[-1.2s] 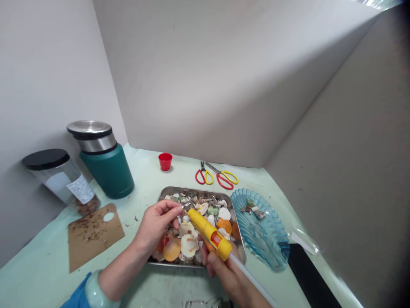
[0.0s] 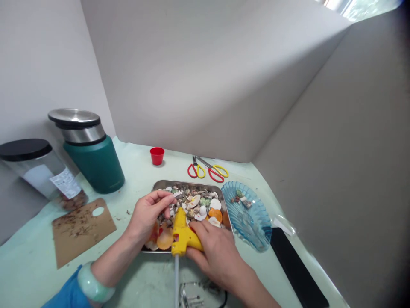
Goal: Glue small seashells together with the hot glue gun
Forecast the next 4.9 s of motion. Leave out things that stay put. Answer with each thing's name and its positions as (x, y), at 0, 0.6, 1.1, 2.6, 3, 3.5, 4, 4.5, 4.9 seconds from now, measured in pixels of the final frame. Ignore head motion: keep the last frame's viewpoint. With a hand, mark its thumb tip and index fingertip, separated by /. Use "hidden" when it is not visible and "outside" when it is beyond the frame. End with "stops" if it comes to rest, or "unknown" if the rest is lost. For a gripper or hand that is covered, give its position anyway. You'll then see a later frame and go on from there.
tiny grayish seashell piece: (176, 196) (177, 198) (179, 202) (181, 203) (181, 203) hidden hidden hidden hidden
white oval seashell: hidden (200, 216) (200, 211) (185, 205) stops
left hand: (174, 196)/(173, 200) (176, 198)/(175, 201) (177, 200)/(176, 203) (179, 203)/(180, 204) (179, 204)/(181, 206) (178, 205)/(182, 204) (179, 208)/(183, 209) stops
right hand: (189, 251)/(188, 231) (206, 212)/(203, 211) (202, 212)/(202, 209) (189, 205)/(187, 200) (191, 205)/(187, 203) (193, 205)/(187, 203) (192, 208)/(184, 206) (191, 208)/(186, 208) (192, 208)/(187, 207)

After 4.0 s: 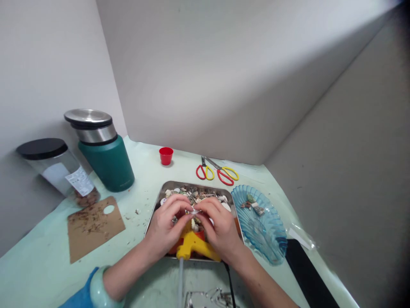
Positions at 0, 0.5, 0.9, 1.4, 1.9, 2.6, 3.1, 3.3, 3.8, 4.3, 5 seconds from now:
right hand: (202, 213)/(193, 211) (201, 213)/(195, 213) (201, 214)/(197, 212) (200, 216)/(195, 213) (200, 214)/(197, 213) (200, 211)/(202, 212) (199, 216)/(198, 210) stops

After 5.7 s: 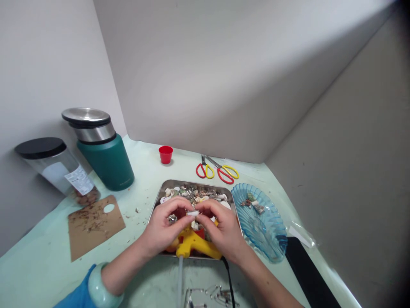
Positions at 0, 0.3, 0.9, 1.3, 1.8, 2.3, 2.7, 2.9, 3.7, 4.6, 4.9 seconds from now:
white oval seashell: (193, 213) (193, 213) (193, 213) (194, 208) (193, 211) (194, 213) (193, 214) (194, 213) (194, 210) (209, 205) (209, 209)
left hand: (192, 216)/(193, 213) (192, 215)/(192, 215) (189, 212)/(190, 214) (190, 214)/(192, 205) (191, 215)/(193, 210) (191, 214)/(192, 214) (190, 214)/(191, 215) (191, 215)/(191, 214) (185, 208)/(188, 209) (185, 204)/(186, 205) (185, 205)/(186, 206)
right hand: (200, 216)/(195, 213) (199, 216)/(194, 214) (199, 216)/(195, 211) (199, 215)/(195, 212) (199, 214)/(197, 214) (201, 215)/(197, 216) (200, 215)/(197, 215) (200, 213)/(198, 215) (198, 215)/(197, 212) (212, 208)/(209, 204) (217, 210)/(210, 207)

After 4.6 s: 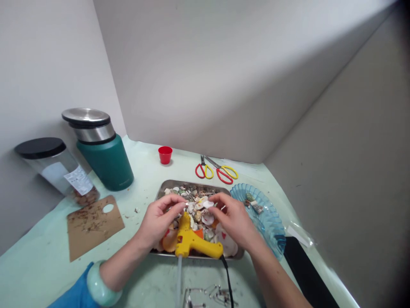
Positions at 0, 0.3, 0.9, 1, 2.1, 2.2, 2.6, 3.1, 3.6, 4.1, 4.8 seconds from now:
tiny grayish seashell piece: (187, 203) (187, 204) (190, 207) (192, 209) (193, 217) (193, 217) (193, 215) (194, 216) (193, 216) (193, 214) (194, 217)
white oval seashell: (208, 204) (208, 209) (208, 220) hidden hidden hidden hidden hidden hidden hidden hidden
left hand: (184, 204)/(185, 205) (184, 205)/(185, 205) (187, 208)/(188, 209) (188, 210)/(189, 212) (192, 218)/(192, 222) (193, 218)/(193, 222) (190, 216)/(190, 221) (191, 218)/(191, 223) (191, 217)/(191, 222) (190, 214)/(190, 219) (191, 217)/(194, 220)
right hand: (211, 208)/(208, 204) (216, 210)/(209, 207) (208, 210)/(206, 208) (200, 216)/(197, 211) (199, 218)/(195, 217) (199, 218)/(195, 218) (201, 216)/(195, 218) (200, 220)/(196, 221) (198, 218)/(195, 220) (200, 215)/(194, 218) (200, 222)/(196, 226)

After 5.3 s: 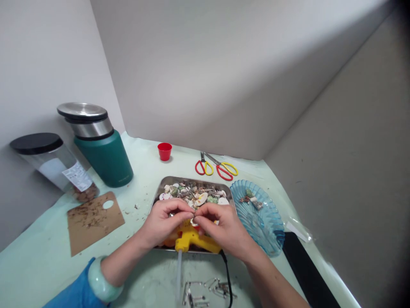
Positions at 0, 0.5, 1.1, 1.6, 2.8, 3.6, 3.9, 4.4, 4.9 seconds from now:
left hand: (191, 214)/(193, 217) (191, 215)/(193, 218) (190, 215)/(191, 218) (191, 214)/(194, 217) (190, 211)/(191, 215) (187, 207)/(187, 211) (189, 209)/(190, 209) (190, 212)/(191, 215) (191, 216)/(193, 220)
right hand: (199, 219)/(194, 223) (200, 221)/(196, 224) (199, 218)/(196, 223) (200, 219)/(197, 222) (198, 215)/(196, 218) (200, 212)/(194, 212) (202, 211)/(198, 210) (200, 210)/(198, 207) (202, 210)/(198, 213)

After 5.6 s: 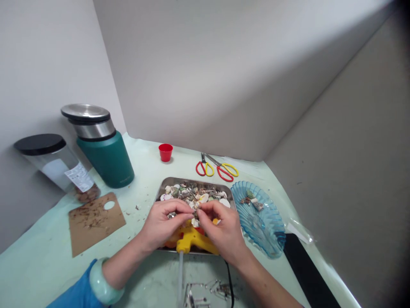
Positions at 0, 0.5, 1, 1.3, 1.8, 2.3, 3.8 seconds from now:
right hand: (202, 213)/(199, 214) (200, 211)/(200, 215) (200, 214)/(195, 217) (200, 217)/(197, 223) (201, 218)/(199, 224) (211, 204)/(212, 219) (202, 210)/(197, 211)

